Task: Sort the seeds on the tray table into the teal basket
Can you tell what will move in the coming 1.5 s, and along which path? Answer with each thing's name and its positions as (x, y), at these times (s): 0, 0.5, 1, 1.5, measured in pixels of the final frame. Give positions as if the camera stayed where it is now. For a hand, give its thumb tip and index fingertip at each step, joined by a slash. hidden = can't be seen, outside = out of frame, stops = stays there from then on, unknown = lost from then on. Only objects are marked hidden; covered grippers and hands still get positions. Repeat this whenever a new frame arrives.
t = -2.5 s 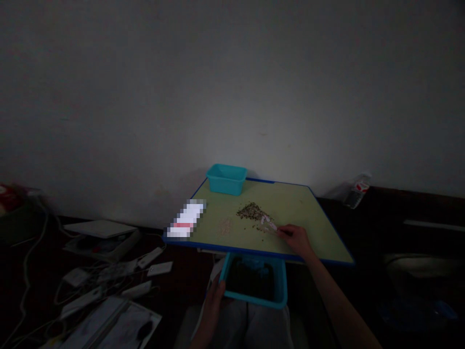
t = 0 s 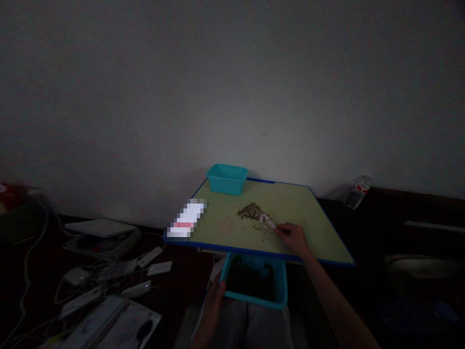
small white plastic scraper: (267, 221) (262, 219) (264, 228) (264, 239)
right hand: (277, 230)/(274, 228) (272, 228)/(269, 227) (274, 236)/(271, 235) (276, 245)/(273, 246)

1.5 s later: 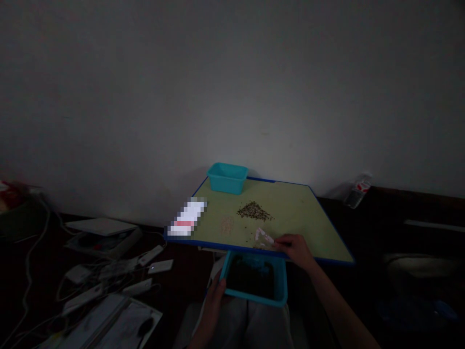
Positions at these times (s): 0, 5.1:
small white plastic scraper: (264, 238) (267, 217)
right hand: (276, 244)/(273, 245) (277, 223)/(274, 221)

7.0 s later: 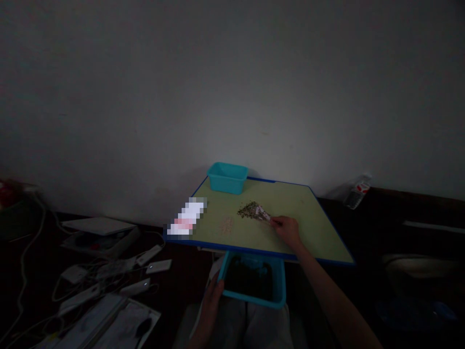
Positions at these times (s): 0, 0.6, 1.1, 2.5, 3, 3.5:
small white plastic scraper: (262, 213) (261, 215) (260, 214) (254, 221) (286, 232) (272, 232)
right hand: (273, 221)/(270, 220) (273, 223)/(269, 221) (271, 222)/(268, 220) (264, 228)/(261, 227) (297, 235)/(290, 230) (283, 238)/(276, 231)

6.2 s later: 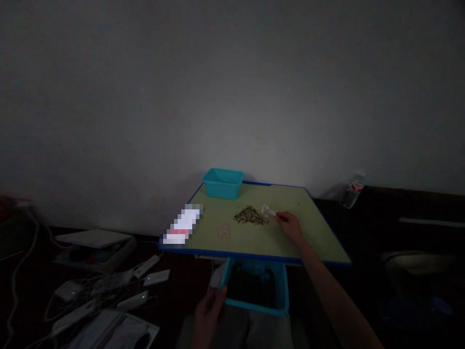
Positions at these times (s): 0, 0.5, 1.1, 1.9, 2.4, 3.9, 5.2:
small white plastic scraper: (269, 211) (258, 217) stops
left hand: (225, 289)/(221, 306) (223, 298)/(223, 314) (240, 308)/(245, 336) (229, 306)/(237, 318) stops
right hand: (277, 217)/(274, 215) (269, 222)/(264, 220) stops

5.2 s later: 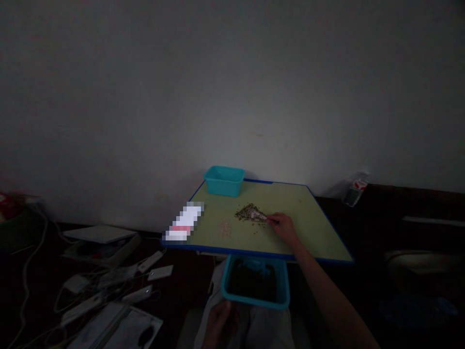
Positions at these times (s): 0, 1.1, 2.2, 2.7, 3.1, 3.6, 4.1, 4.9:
small white plastic scraper: (259, 216) (258, 218) (269, 227) (265, 241) (263, 243) (265, 226) (267, 221) (265, 222)
left hand: (230, 300)/(238, 313) (230, 300)/(239, 312) (233, 301)/(246, 306) unknown
right hand: (269, 221)/(265, 219) (268, 222)/(264, 220) (281, 232)/(276, 232) (277, 248)/(271, 247) (275, 250)/(269, 250) (277, 235)/(272, 233) stops

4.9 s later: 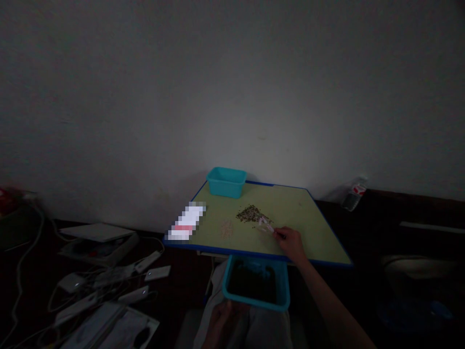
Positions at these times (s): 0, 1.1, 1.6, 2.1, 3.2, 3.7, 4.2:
small white plastic scraper: (266, 224) (260, 217) (259, 217) (258, 217) (254, 217) (251, 218) (248, 221)
right hand: (276, 234)/(271, 232) (269, 225)/(265, 223) (269, 225)/(265, 222) (268, 225)/(264, 223) (264, 224)/(260, 222) (261, 223)/(257, 220) (257, 224)/(254, 222)

